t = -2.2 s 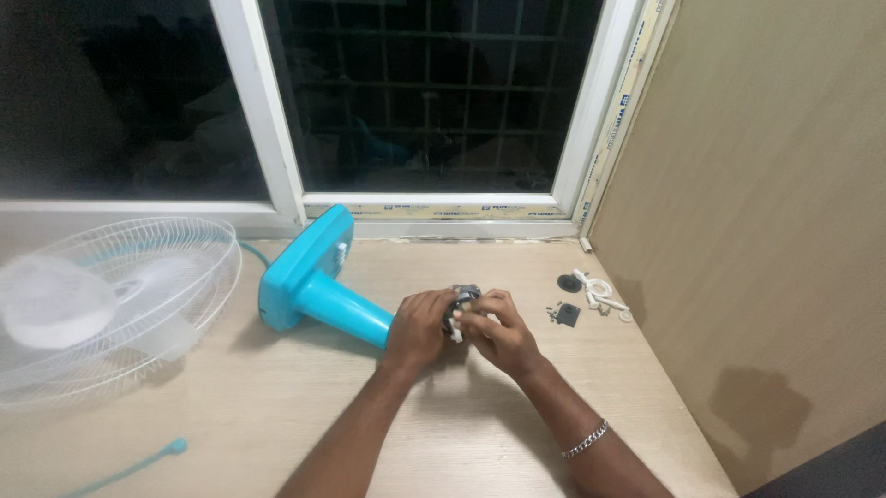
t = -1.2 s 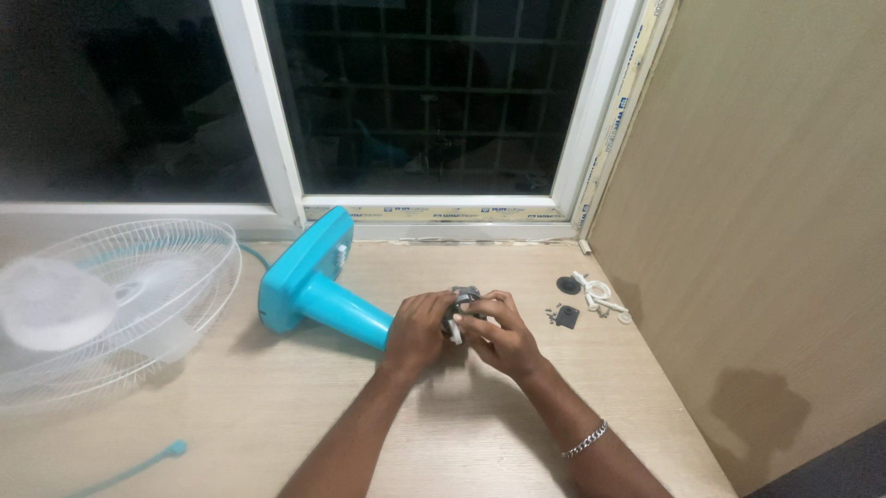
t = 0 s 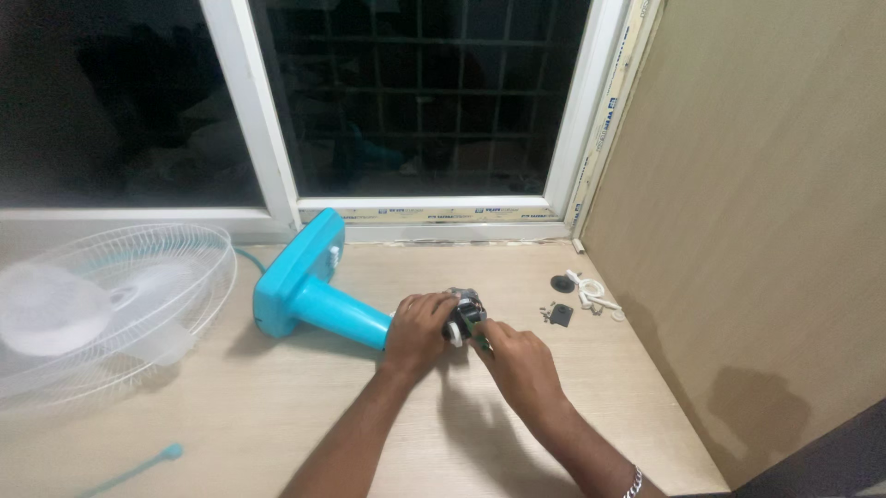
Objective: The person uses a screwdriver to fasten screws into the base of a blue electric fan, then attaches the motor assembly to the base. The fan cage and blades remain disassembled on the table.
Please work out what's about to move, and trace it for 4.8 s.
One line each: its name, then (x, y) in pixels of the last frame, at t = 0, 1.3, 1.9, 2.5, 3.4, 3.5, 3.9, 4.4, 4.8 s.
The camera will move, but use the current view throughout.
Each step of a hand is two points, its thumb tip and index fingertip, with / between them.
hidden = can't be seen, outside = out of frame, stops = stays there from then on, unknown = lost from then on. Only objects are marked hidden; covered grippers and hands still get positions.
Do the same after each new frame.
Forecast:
green screwdriver: (479, 336) (477, 333) (474, 330) (473, 333) (469, 337) (468, 337) (468, 340) (464, 342) (462, 371)
left hand: (442, 324)/(456, 297) (447, 333)/(462, 298) (449, 335)/(464, 295) (447, 327)/(464, 295) (448, 331)/(464, 297) (449, 329)/(464, 298) (449, 327)/(463, 296) (455, 337)/(462, 299) (455, 342)/(464, 300)
right hand: (473, 343)/(482, 333) (479, 339)/(494, 342) (483, 340)/(494, 348) (482, 341)/(492, 347) (470, 348)/(480, 359) (470, 350)/(478, 360) (469, 346)/(463, 357) (473, 342)/(462, 356) (465, 349)/(452, 366)

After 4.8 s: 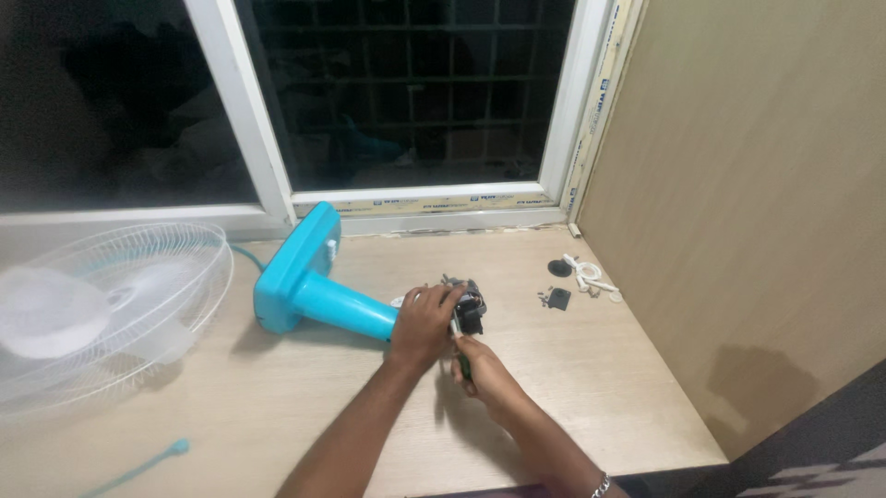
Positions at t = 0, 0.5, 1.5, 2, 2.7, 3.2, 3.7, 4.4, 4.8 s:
green screwdriver: (461, 357) (540, 319) (552, 335) (558, 343) stops
left hand: (454, 329)/(461, 288) (441, 323)/(463, 286) (427, 329)/(437, 290) (383, 345)/(356, 373) (418, 326)/(390, 333) (474, 352)/(457, 291) (442, 348)/(437, 291) (432, 329)/(435, 286) (427, 342)/(418, 284)
right hand: (464, 336)/(451, 353) (539, 328)/(540, 327) (463, 308)/(488, 274) (452, 314)/(465, 281) (450, 332)/(468, 279) (533, 273)/(539, 269) (579, 277)/(580, 275) (562, 305)/(564, 284) (571, 295)/(564, 299)

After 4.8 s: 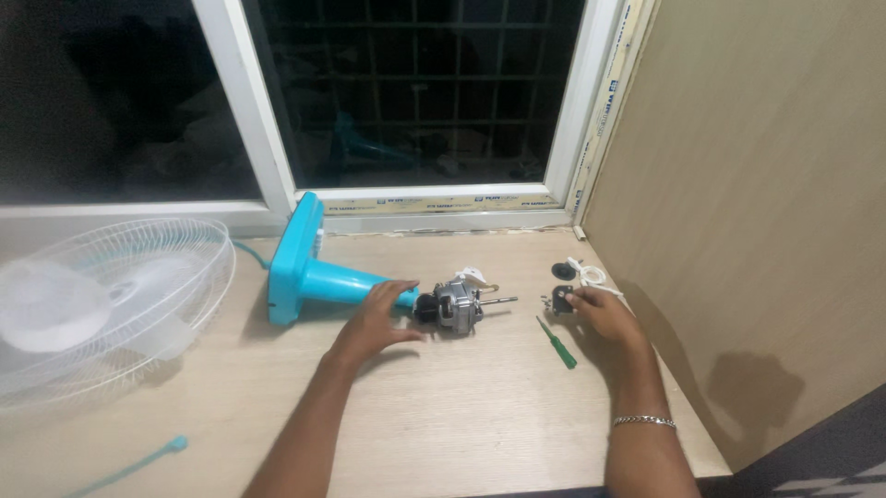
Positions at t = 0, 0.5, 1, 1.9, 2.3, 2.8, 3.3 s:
black square cover: (563, 300) (494, 313) (578, 297) (574, 309) stops
left hand: (424, 342)/(415, 283) (421, 321)/(416, 285) (421, 318)/(422, 287) (409, 304)/(406, 293) (409, 308)/(408, 294) (407, 309)/(406, 294) (417, 307)/(414, 300)
right hand: (569, 295)/(562, 299) (503, 307)/(497, 313) (572, 307)/(583, 302) (618, 293)/(616, 279) (613, 305)/(614, 306) (609, 303)/(619, 290) (588, 274)/(589, 268)

